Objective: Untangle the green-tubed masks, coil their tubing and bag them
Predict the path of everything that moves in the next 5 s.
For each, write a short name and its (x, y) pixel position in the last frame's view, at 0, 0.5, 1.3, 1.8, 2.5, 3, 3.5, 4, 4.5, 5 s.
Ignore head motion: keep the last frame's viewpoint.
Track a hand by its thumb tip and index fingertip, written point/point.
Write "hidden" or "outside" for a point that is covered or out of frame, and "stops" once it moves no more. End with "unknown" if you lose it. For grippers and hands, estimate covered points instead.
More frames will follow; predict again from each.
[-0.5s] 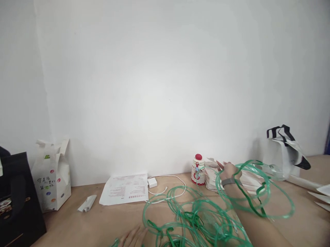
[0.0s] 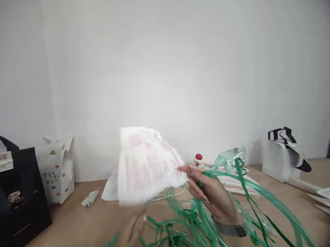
oxygen mask with green tubing: (237, 177) (213, 176) (169, 190) (172, 178) (155, 179) (144, 184) (140, 188) (159, 166) (173, 183) (178, 166)
white and clear packaging pouch with red print: (147, 166) (127, 191) (120, 208) (116, 193) (134, 215) (131, 216) (124, 216) (146, 209) (139, 211) (154, 219)
left hand: (143, 219)/(144, 209) (77, 172)/(105, 162) (121, 187)/(115, 187) (108, 187)/(107, 178) (163, 224)/(155, 191) (161, 216)/(149, 187) (156, 212)/(157, 188) (135, 190)/(124, 176) (129, 189)/(129, 187) (144, 204)/(145, 206)
right hand: (190, 166)/(179, 167) (174, 172)/(165, 180) (178, 183)/(178, 187) (183, 165)/(183, 172) (153, 185)/(155, 190) (150, 182)/(155, 195) (144, 198)/(144, 202) (165, 181)/(161, 173) (175, 167)/(183, 178) (200, 158)/(202, 174)

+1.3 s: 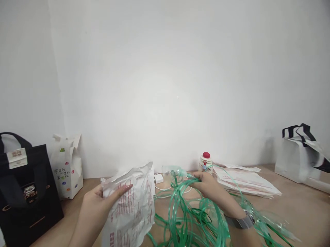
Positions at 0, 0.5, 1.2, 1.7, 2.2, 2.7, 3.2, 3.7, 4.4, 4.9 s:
oxygen mask with green tubing: (178, 189) (182, 176) (164, 178) (153, 183) (149, 186) (167, 165) (182, 182) (188, 165) (187, 166) (182, 170)
white and clear packaging pouch with red print: (129, 206) (124, 191) (143, 214) (141, 215) (134, 215) (155, 208) (148, 209) (164, 219) (166, 216) (165, 215)
left hand: (129, 185)/(124, 185) (116, 185)/(116, 175) (173, 224)/(164, 189) (171, 216)/(158, 186) (165, 211)/(167, 187) (144, 188)/(131, 174) (137, 187)/(137, 185) (153, 203)/(154, 204) (150, 196)/(152, 192) (150, 197)/(153, 191)
right hand: (187, 182)/(188, 186) (193, 163)/(193, 171) (162, 183)/(164, 189) (159, 181)/(164, 194) (153, 197)/(153, 200) (174, 180)/(170, 171) (185, 165)/(192, 177) (212, 157)/(214, 173) (212, 157)/(214, 174) (203, 158)/(207, 173)

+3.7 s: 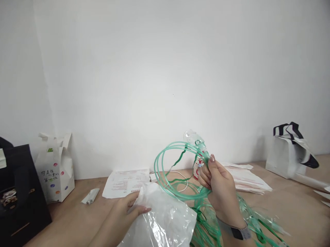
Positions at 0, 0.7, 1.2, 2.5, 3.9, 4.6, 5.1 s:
oxygen mask with green tubing: (185, 163) (184, 164) (178, 169) (169, 212) (156, 219) (149, 218) (149, 218)
white and clear packaging pouch with red print: (160, 221) (162, 218) (160, 218) (140, 225) (142, 232) (145, 231) (149, 229)
left hand: (148, 204)/(149, 206) (145, 197)/(147, 193) (144, 199)/(148, 192) (138, 212)/(140, 211) (145, 224)/(156, 219) (152, 239)/(155, 205) (158, 237)/(156, 205)
right hand: (209, 155)/(211, 172) (209, 155)/(211, 172) (200, 156)/(204, 172) (192, 203)/(190, 211) (173, 204)/(170, 211) (164, 194)/(166, 208) (164, 207)/(169, 223)

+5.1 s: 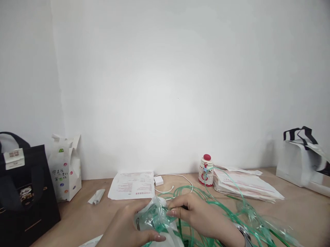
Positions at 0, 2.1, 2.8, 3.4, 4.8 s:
oxygen mask with green tubing: (155, 221) (161, 223) (157, 218) (149, 219) (147, 223)
white and clear packaging pouch with red print: (155, 232) hidden (121, 227) (118, 228) (118, 226)
right hand: (169, 210)/(175, 227) (171, 210)/(184, 226) (167, 200)/(170, 215) (158, 197)/(154, 197) (161, 207)/(153, 218)

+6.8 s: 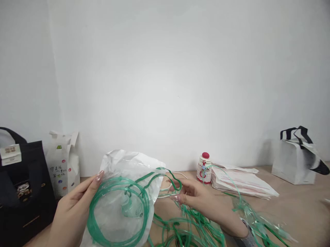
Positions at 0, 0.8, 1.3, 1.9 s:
oxygen mask with green tubing: (123, 208) (144, 219) (147, 219) (143, 211)
white and clear packaging pouch with red print: (125, 199) (147, 211) (148, 212) (142, 201)
left hand: (101, 177)/(102, 173) (135, 193)/(141, 186) (134, 193)/(139, 186) (118, 178)/(126, 175)
right hand: (172, 194)/(166, 184) (169, 202)/(172, 219) (176, 190)/(167, 184) (166, 180)/(168, 198)

